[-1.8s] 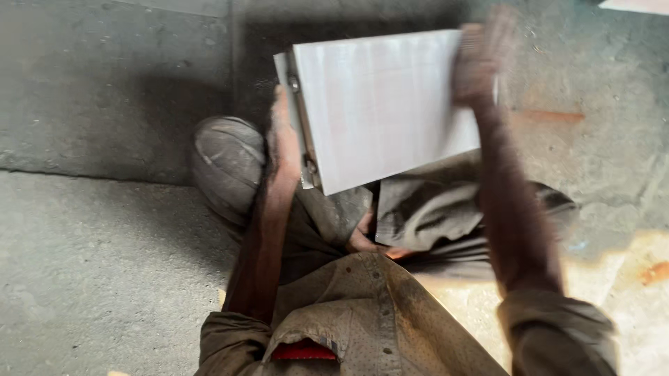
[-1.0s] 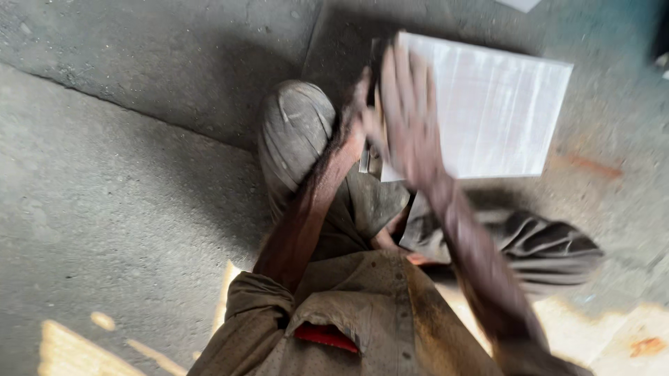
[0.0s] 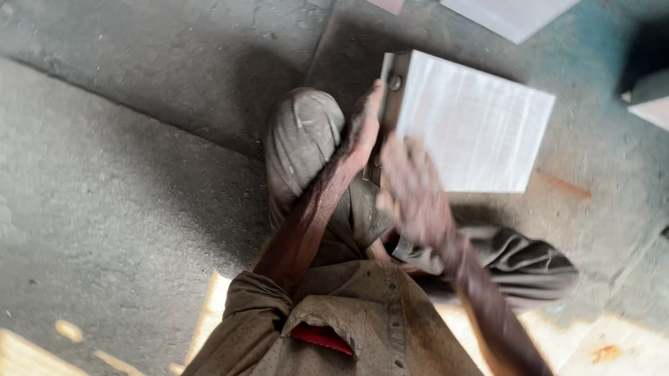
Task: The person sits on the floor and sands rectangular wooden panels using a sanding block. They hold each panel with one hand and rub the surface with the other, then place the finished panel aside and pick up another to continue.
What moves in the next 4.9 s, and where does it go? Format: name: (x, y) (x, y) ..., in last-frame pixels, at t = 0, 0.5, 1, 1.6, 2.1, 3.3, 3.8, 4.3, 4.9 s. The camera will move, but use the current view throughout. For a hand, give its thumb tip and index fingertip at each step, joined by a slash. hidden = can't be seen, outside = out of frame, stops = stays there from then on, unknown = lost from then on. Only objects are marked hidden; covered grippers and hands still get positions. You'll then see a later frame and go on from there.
short whitish rectangular panel: (465, 125) (466, 128) (465, 127) (445, 133) (445, 133) (415, 132) (408, 123) (413, 125) (418, 128)
folded sandpaper piece: hidden (405, 100) hidden hidden hidden hidden hidden hidden (351, 106)
left hand: (374, 84)/(384, 80) (370, 84)/(384, 82) (367, 82)/(383, 81) (354, 88)/(376, 98) (345, 90)/(349, 93) (329, 82)/(339, 82) (325, 75)/(336, 74) (324, 83)/(327, 85) (315, 84)/(326, 82)
right hand: (377, 185)/(385, 135) (392, 120)/(418, 77) (385, 121)/(412, 82) (511, 95)/(543, 83) (493, 147)/(531, 130) (440, 173)/(464, 150) (476, 159)/(507, 152) (471, 104)/(509, 101) (363, 106)/(398, 69)

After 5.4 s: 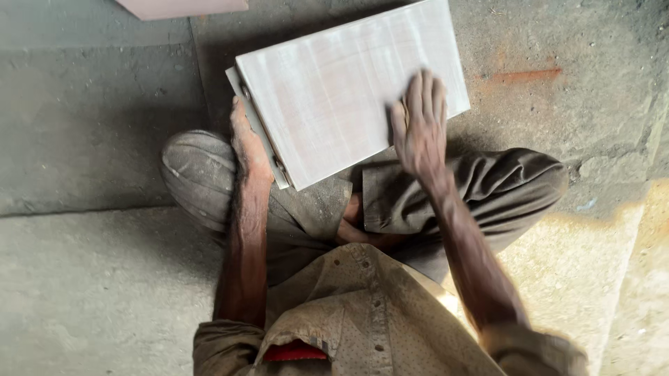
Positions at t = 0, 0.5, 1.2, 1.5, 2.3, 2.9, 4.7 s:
folded sandpaper piece: (325, 78) (386, 47) (408, 66) (433, 122) (410, 131) hidden hidden
left hand: (234, 102)/(244, 99) (226, 105)/(244, 97) (224, 104)/(243, 97) (222, 109)/(240, 103) (225, 103)/(241, 93) (226, 103)/(247, 93) (238, 104)/(263, 95)
right hand: (390, 107)/(418, 75) (376, 66)/(402, 33) (398, 58)/(431, 35) (416, 89)/(454, 73) (390, 110)/(420, 79) (407, 50)/(444, 19) (405, 46)/(441, 17)

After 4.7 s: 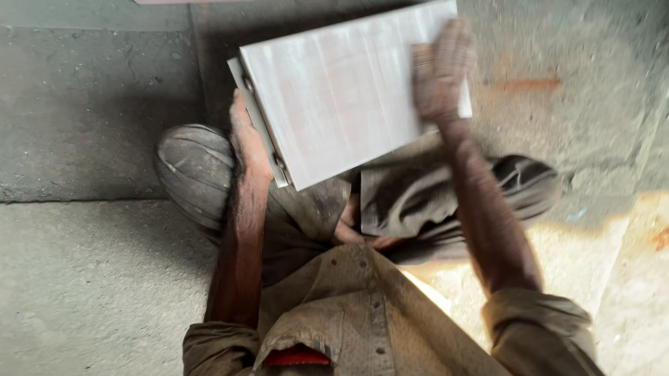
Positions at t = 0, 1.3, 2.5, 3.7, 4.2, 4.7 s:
short whitish rectangular panel: (350, 92) (386, 69) (388, 75) (372, 91) (393, 86) (352, 97)
left hand: (236, 96)/(261, 88) (267, 68)/(291, 50) (269, 73)/(298, 72) (251, 93)/(277, 84) (258, 90)/(288, 93) (243, 96)/(266, 91)
right hand: (408, 47)/(444, 20) (284, 130)/(280, 72) (312, 57)/(316, 7) unknown

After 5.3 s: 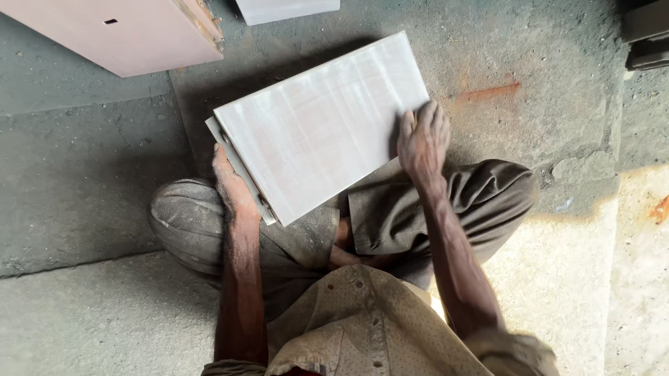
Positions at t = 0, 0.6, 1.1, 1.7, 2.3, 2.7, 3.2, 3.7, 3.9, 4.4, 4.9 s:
short whitish rectangular panel: (322, 129) (319, 127) (313, 112) (318, 105) (357, 74) (372, 58) (380, 53) (387, 36) (371, 45) (365, 65) (384, 37)
folded sandpaper piece: hidden hidden (347, 163) hidden hidden (252, 97) hidden hidden hidden hidden (462, 145)
left hand: (217, 150)/(235, 140) (212, 143)/(234, 132) (206, 136)/(227, 122) (210, 124)/(230, 113) (232, 109)/(235, 89) (246, 92)/(272, 77) (249, 84)/(257, 67) (247, 82)/(259, 62) (250, 87)/(258, 69) (242, 92)/(258, 79) outside/(352, 1)
right hand: (402, 101)/(420, 96) (374, 44)/(401, 24) (359, 160)/(388, 125) (401, 103)/(426, 73) (328, 179)/(344, 144) (261, 124)/(239, 76) (321, 195)/(285, 165) (319, 162)/(284, 133) (310, 176)/(277, 145) (384, 205)/(361, 177) (472, 161)/(480, 126)

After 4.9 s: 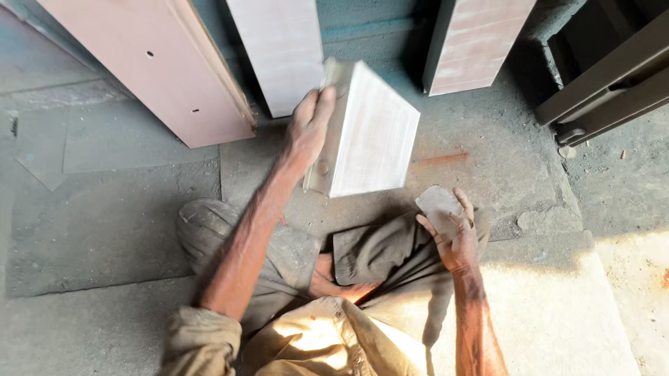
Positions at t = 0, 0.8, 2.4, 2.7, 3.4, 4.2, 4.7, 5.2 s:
short whitish rectangular panel: (368, 134) hidden (411, 74) stops
long pink-streaked white panel: (476, 40) (476, 40) (476, 40) (476, 40) (476, 40) outside (460, 35) (434, 75)
folded sandpaper piece: (439, 209) (423, 217) (407, 181) (422, 186) (400, 190) (462, 205) (459, 205) (476, 222)
right hand: (448, 220)/(453, 194) (435, 222)/(435, 205) (423, 178)/(422, 163) (434, 182)/(436, 173) (416, 188)/(411, 179) (464, 214)/(474, 194) (462, 207)/(469, 189) (492, 228)/(494, 211)

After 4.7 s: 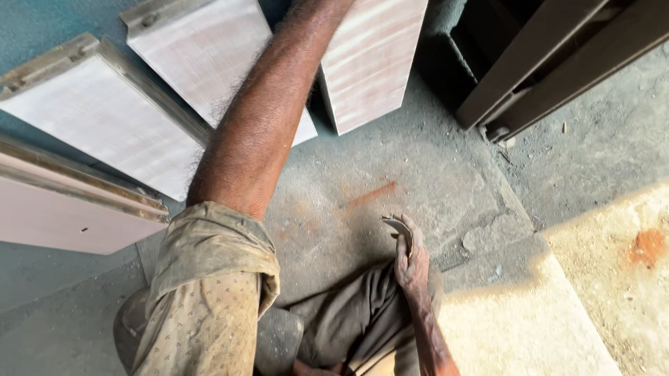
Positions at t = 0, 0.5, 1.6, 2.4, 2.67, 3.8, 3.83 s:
long pink-streaked white panel: (344, 62) (327, 120) (329, 229) (304, 236) (344, 236) (302, 225) (314, 211)
folded sandpaper piece: (399, 230) (419, 246) (370, 228) (313, 273) (290, 291) (305, 261) (276, 273)
right hand: (403, 231)/(405, 211) (434, 251)/(435, 229) (354, 242)/(363, 187) (387, 235)/(395, 184) (310, 287)/(306, 237) (319, 252)/(320, 220) (307, 258)/(313, 224)

